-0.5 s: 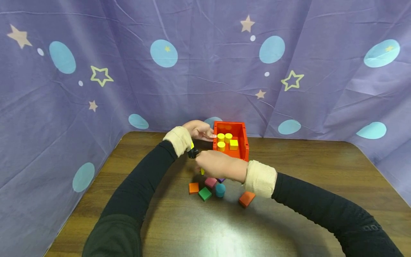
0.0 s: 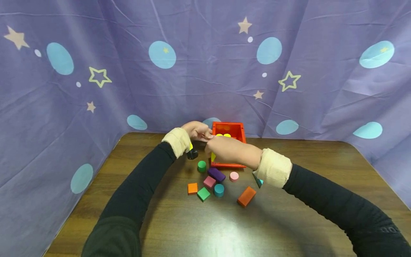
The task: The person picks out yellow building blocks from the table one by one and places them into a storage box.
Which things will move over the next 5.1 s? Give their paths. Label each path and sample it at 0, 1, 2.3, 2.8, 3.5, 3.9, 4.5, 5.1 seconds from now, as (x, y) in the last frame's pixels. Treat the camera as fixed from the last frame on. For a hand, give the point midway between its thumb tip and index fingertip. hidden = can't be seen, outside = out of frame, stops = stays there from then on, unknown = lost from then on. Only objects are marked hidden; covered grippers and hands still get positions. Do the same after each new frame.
small yellow block: (213, 157) (227, 142) (226, 149) (227, 153) hidden hidden hidden hidden
right hand: (208, 160) (221, 147) (221, 150) (222, 154) (220, 153) (219, 153) (219, 151) (217, 149)

